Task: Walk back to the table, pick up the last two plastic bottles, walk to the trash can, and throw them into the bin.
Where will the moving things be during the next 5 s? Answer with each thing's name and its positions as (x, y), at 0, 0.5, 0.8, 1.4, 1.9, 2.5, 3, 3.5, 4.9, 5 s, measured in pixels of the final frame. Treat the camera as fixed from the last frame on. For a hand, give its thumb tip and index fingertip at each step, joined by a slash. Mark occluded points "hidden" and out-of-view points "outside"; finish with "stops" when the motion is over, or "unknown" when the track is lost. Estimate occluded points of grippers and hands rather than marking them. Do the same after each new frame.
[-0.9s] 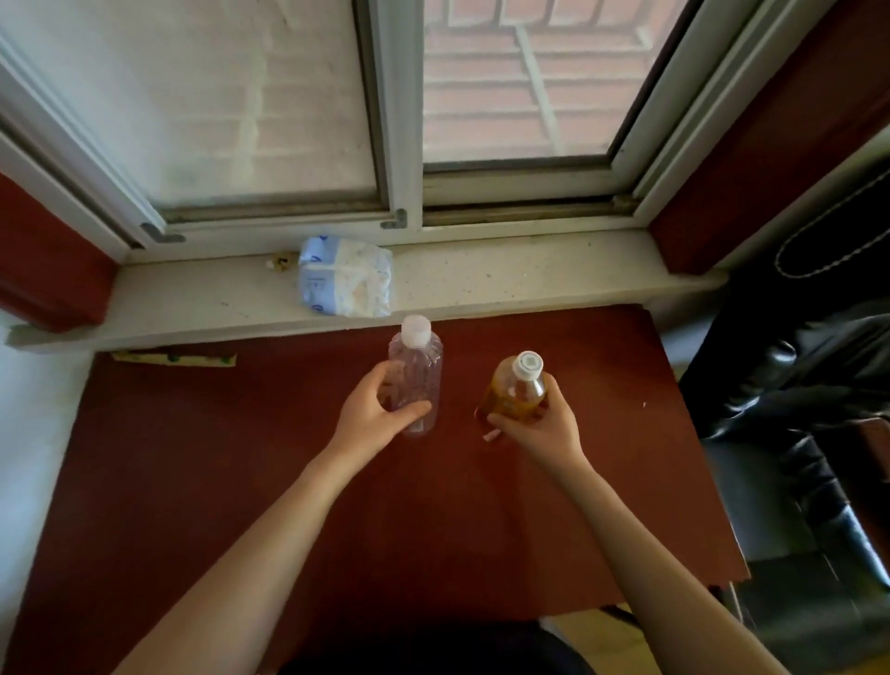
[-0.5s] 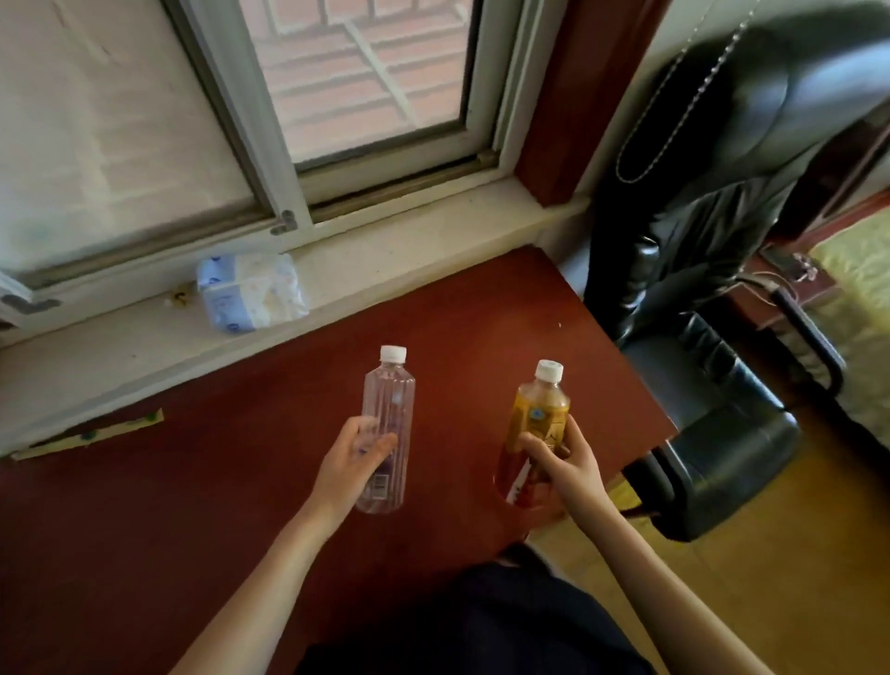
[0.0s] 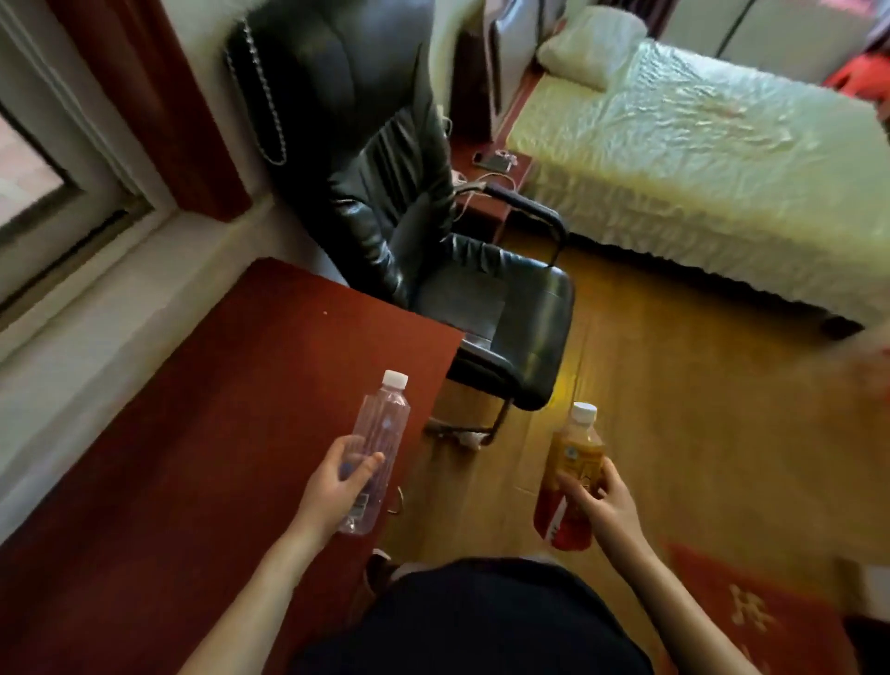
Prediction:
clear plastic bottle with white cap: (374, 454) (732, 478) (806, 455) outside outside outside outside outside outside outside
plastic bottle with yellow and red label: (570, 477) (840, 629) outside outside outside outside outside outside outside outside
left hand: (379, 455)/(370, 439) (683, 477)/(662, 458) (744, 458)/(719, 445) outside outside outside outside outside outside outside
right hand: (555, 476)/(568, 461) (818, 609)/(837, 607) outside outside outside outside outside outside outside outside

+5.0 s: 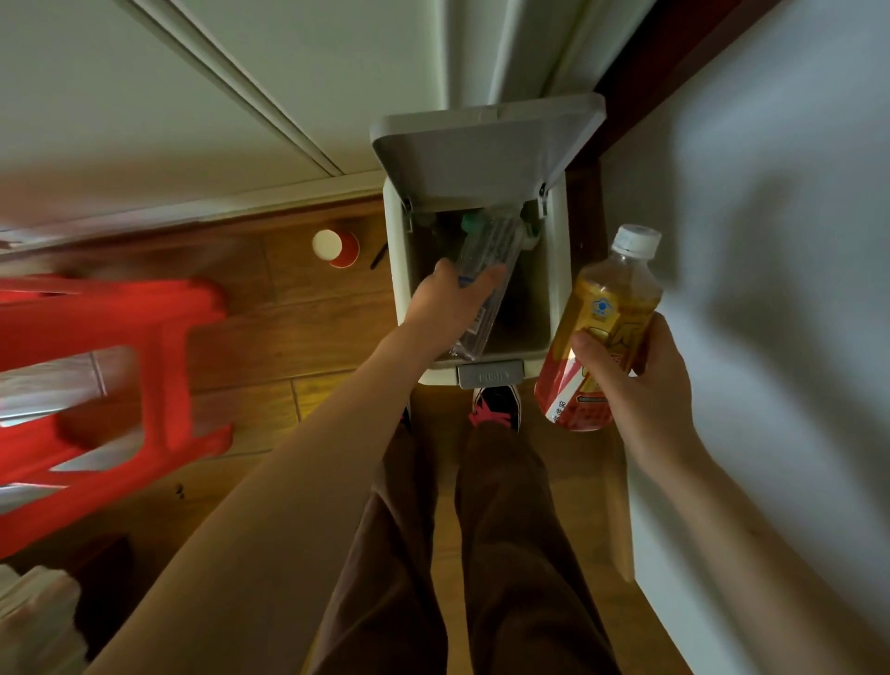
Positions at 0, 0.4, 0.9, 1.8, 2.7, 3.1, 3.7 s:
clear plastic bottle with white cap: (487, 280) (490, 274) (496, 271) (456, 259) (456, 259) (456, 259) hidden
plastic bottle with yellow and red label: (601, 334) (594, 324) (601, 325) (461, 308) (435, 288) (435, 287) hidden
gray trash can lid: (483, 150) (483, 150) (483, 150) (483, 150) (483, 150) (481, 149) (477, 262)
left hand: (498, 264)/(464, 271) (503, 287)/(468, 278) (515, 296)/(479, 280) (407, 293)/(386, 257) (406, 293)/(407, 290) (406, 295)/(412, 296) (398, 307)/(404, 304)
right hand: (579, 340)/(605, 319) (576, 338)/(598, 308) (583, 337)/(606, 310) (463, 294)/(475, 290) (443, 292)/(460, 274) (551, 43)/(545, 15) (497, 316)/(499, 279)

